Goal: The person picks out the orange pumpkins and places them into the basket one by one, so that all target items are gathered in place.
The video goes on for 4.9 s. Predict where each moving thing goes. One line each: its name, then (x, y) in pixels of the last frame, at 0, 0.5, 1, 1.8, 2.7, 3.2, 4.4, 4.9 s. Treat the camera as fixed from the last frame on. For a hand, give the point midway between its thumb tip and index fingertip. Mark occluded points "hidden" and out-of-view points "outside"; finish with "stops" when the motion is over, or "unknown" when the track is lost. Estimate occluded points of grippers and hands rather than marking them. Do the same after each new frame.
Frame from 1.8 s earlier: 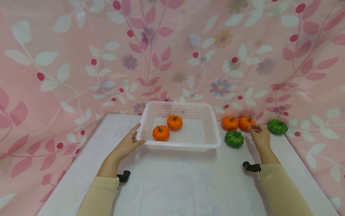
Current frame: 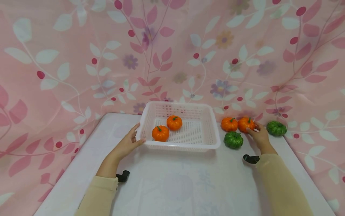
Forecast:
small orange pumpkin: (246, 125) (247, 126) (249, 126) (251, 129) (247, 129) (239, 128) (210, 126) (199, 127)
right hand: (252, 124) (252, 125) (254, 126) (257, 128) (253, 128) (245, 127) (215, 125) (204, 126)

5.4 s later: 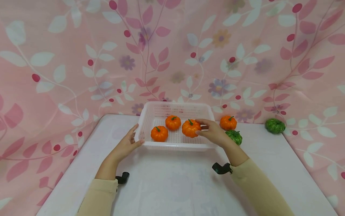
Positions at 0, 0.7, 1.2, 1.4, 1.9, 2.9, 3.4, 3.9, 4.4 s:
small orange pumpkin: (191, 128) (187, 134) stops
right hand: (194, 127) (188, 131) (187, 132) (187, 132) (188, 133) (189, 129) (195, 126) (208, 123) (221, 120)

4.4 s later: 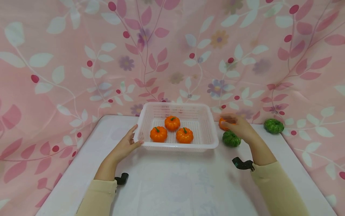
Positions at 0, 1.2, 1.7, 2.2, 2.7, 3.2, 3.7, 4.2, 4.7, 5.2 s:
small orange pumpkin: (224, 124) (224, 124) (227, 123) (227, 124) (227, 123) (227, 123) (230, 119) (232, 118) (232, 117) (229, 115)
right hand: (220, 120) (235, 120) (232, 122) (232, 122) (231, 122) (233, 121) (236, 118) (237, 117) (237, 116) (235, 113)

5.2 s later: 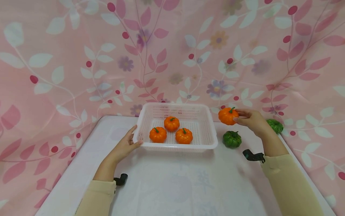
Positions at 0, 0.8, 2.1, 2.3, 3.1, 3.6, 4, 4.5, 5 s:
small orange pumpkin: (228, 116) (213, 110) (192, 117) (191, 118) (188, 121) (188, 122) stops
right hand: (234, 114) (219, 108) (195, 114) (193, 115) (189, 117) (189, 119) (189, 120) (190, 121) (192, 118)

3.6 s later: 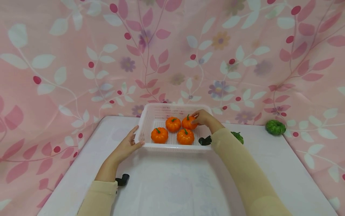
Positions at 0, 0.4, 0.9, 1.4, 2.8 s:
right hand: (190, 120) (191, 121) (191, 122) (193, 118) (210, 118)

